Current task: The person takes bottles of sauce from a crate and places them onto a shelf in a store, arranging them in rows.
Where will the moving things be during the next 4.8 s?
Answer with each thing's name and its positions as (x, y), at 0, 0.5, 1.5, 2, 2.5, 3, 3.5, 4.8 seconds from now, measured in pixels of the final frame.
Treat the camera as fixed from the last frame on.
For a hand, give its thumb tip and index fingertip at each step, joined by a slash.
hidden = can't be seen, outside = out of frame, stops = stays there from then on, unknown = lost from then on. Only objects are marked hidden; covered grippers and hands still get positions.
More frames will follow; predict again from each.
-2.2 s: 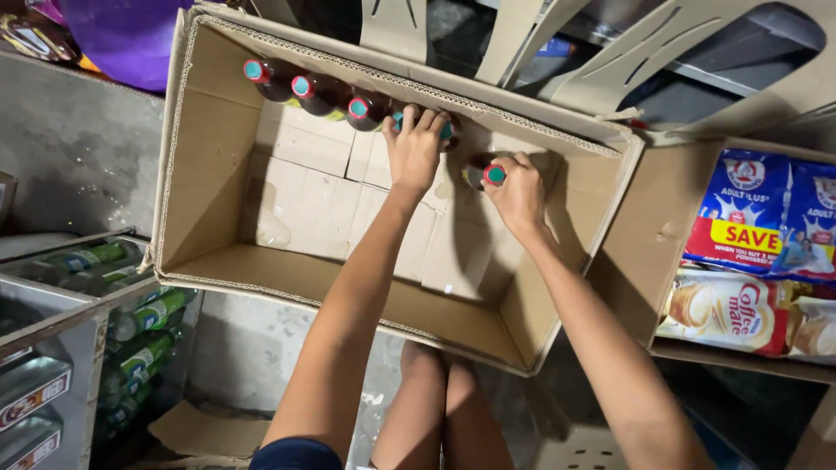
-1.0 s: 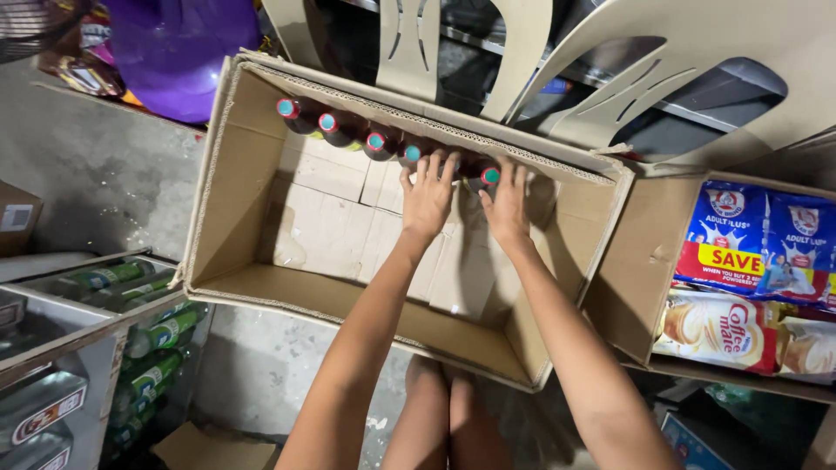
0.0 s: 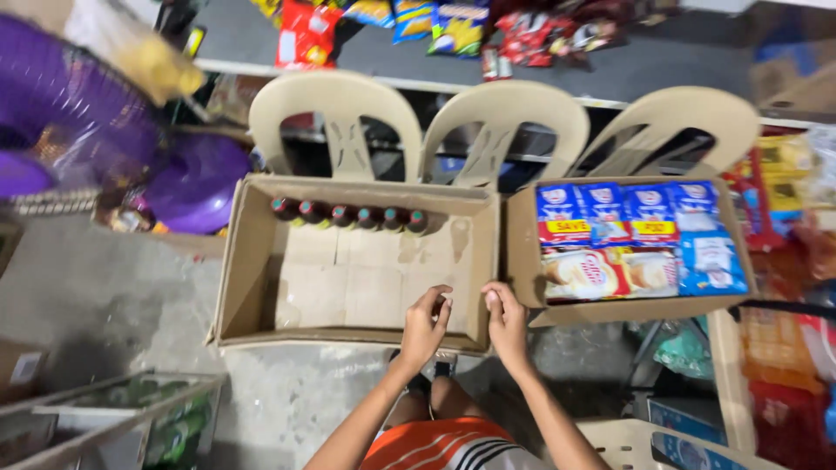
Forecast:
left hand: (450, 300)/(450, 290) (565, 310)/(555, 314) (789, 236)/(763, 255) (811, 171)/(786, 194) outside outside outside outside
right hand: (491, 292)/(485, 292) (613, 308)/(594, 313) outside outside outside outside outside outside

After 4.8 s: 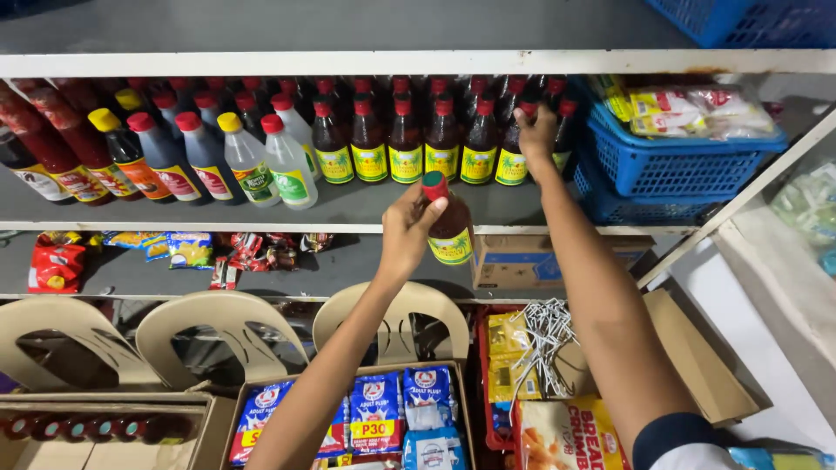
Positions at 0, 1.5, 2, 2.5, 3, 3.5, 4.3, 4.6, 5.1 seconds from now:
brown vinegar bottle with red cap: (447, 225) (278, 449) outside outside outside outside outside (50, 467) (163, 407)
brown vinegar bottle with red cap: (515, 149) (365, 410) outside outside outside outside outside outside (128, 434)
left hand: (444, 200)/(443, 180) (254, 408)/(266, 404) outside outside outside outside outside (40, 467)/(41, 450) (151, 415)/(155, 400)
right hand: (515, 110)/(525, 111) (343, 360)/(345, 355) (217, 437)/(221, 429) outside outside outside outside/(58, 465) outside/(74, 458) (122, 438)/(134, 423)

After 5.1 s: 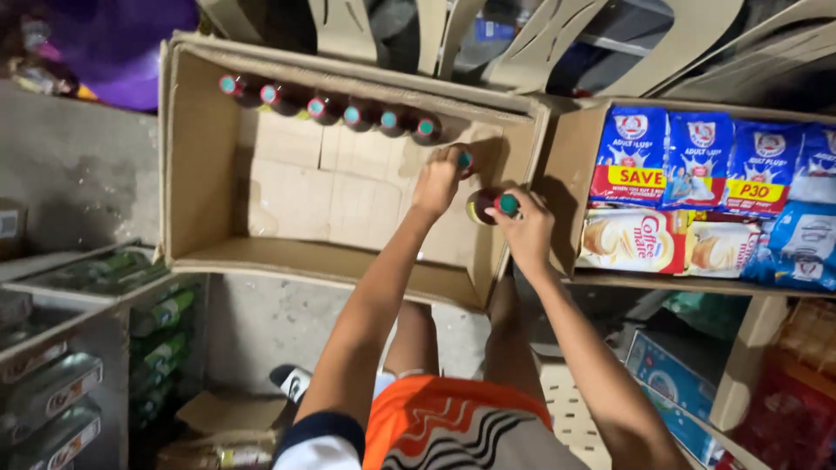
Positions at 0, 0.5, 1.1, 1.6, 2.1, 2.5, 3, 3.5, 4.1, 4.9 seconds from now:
brown vinegar bottle with red cap: (461, 163) (457, 144) (451, 141) (446, 137) (457, 161) stops
brown vinegar bottle with red cap: (491, 206) (485, 159) (482, 151) (475, 141) (492, 167) stops
left hand: (453, 173)/(458, 154) (457, 154)/(453, 140) (449, 147)/(450, 132) (445, 150)/(449, 124) (444, 199)/(440, 157) (493, 255)/(499, 218) (707, 293)/(729, 258) outside outside outside
right hand: (489, 211)/(507, 196) (486, 176)/(498, 161) (486, 164)/(499, 150) (478, 158)/(492, 138) (549, 192)/(554, 180) (581, 261)/(591, 241) (800, 309)/(815, 289) outside outside outside

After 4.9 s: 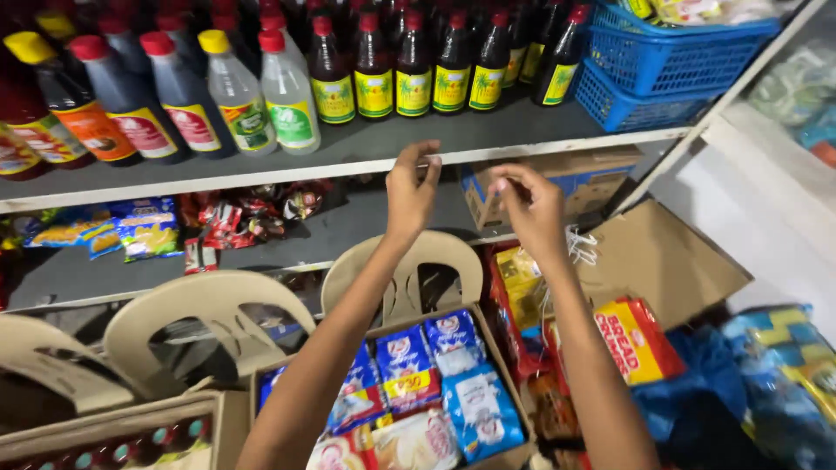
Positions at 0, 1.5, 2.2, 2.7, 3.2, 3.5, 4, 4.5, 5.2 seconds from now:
brown vinegar bottle with red cap: (452, 70) (462, 63) (473, 103) (484, 126) (434, 275) (373, 361) outside outside outside
brown vinegar bottle with red cap: (489, 68) (488, 69) (510, 87) (556, 110) (549, 231) (506, 310) outside outside outside
left hand: (437, 161)/(435, 147) (478, 49)/(462, 28) (487, 98)/(479, 72) (507, 99)/(489, 75) (452, 233)/(428, 226) (370, 331)/(356, 320) outside outside outside
right hand: (498, 182)/(493, 172) (496, 27)/(505, 18) (512, 70)/(519, 52) (571, 79)/(571, 66) (567, 174)/(557, 173) (508, 260)/(495, 254) outside outside outside

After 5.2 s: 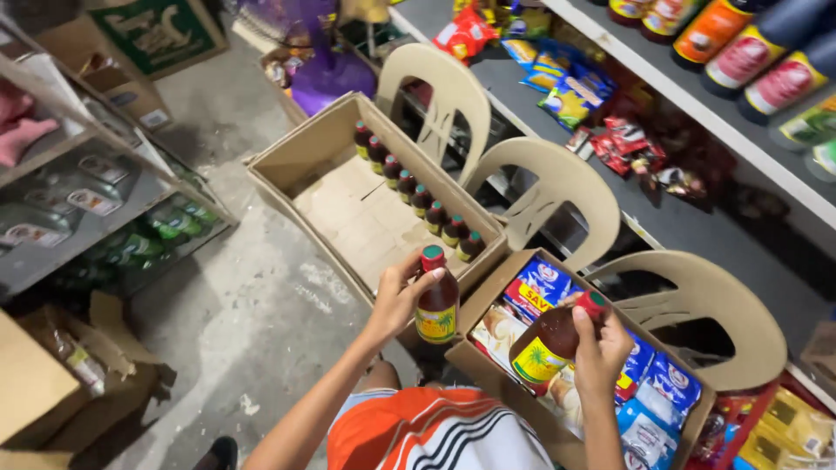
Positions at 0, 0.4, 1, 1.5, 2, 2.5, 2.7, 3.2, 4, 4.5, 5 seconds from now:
brown vinegar bottle with red cap: (436, 300) (393, 278) (327, 231) (331, 199) (338, 172) (355, 147) (366, 146) (376, 145) (375, 141) (374, 133) (373, 130)
brown vinegar bottle with red cap: (551, 343) (503, 308) (396, 256) (404, 241) (383, 203) (367, 168) (366, 160) (375, 148) (384, 144) stops
left hand: (440, 271)/(439, 255) (382, 246)/(382, 233) (307, 194)/(310, 184) (316, 171)/(319, 158) (327, 149)/(329, 136) (344, 123)/(348, 113) (352, 121)/(360, 113) (362, 119)/(373, 111) (361, 116)/(372, 105) (355, 121)/(365, 96) (332, 121)/(344, 113)
right hand: (578, 308)/(575, 301) (528, 272)/(527, 267) (404, 237)/(414, 227) (400, 229)/(414, 221) (380, 191)/(396, 185) (359, 159)/(372, 152) (357, 152)/(370, 146) (367, 140)/(380, 136) (376, 135)/(388, 130) (374, 141)/(392, 128) (347, 145)/(360, 141)

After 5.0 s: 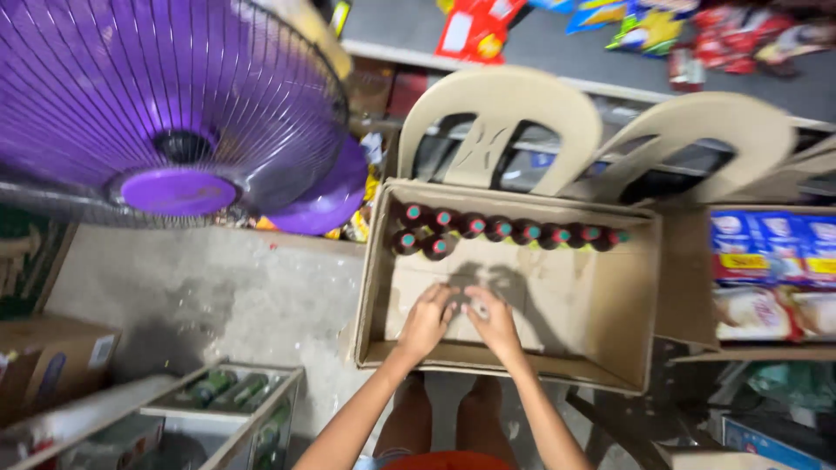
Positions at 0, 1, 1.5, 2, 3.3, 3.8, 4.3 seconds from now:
left hand: (450, 308)/(455, 290) (687, 378)/(689, 377) (828, 456)/outside outside outside outside outside
right hand: (463, 307)/(467, 290) (771, 425)/(770, 412) outside outside outside outside outside

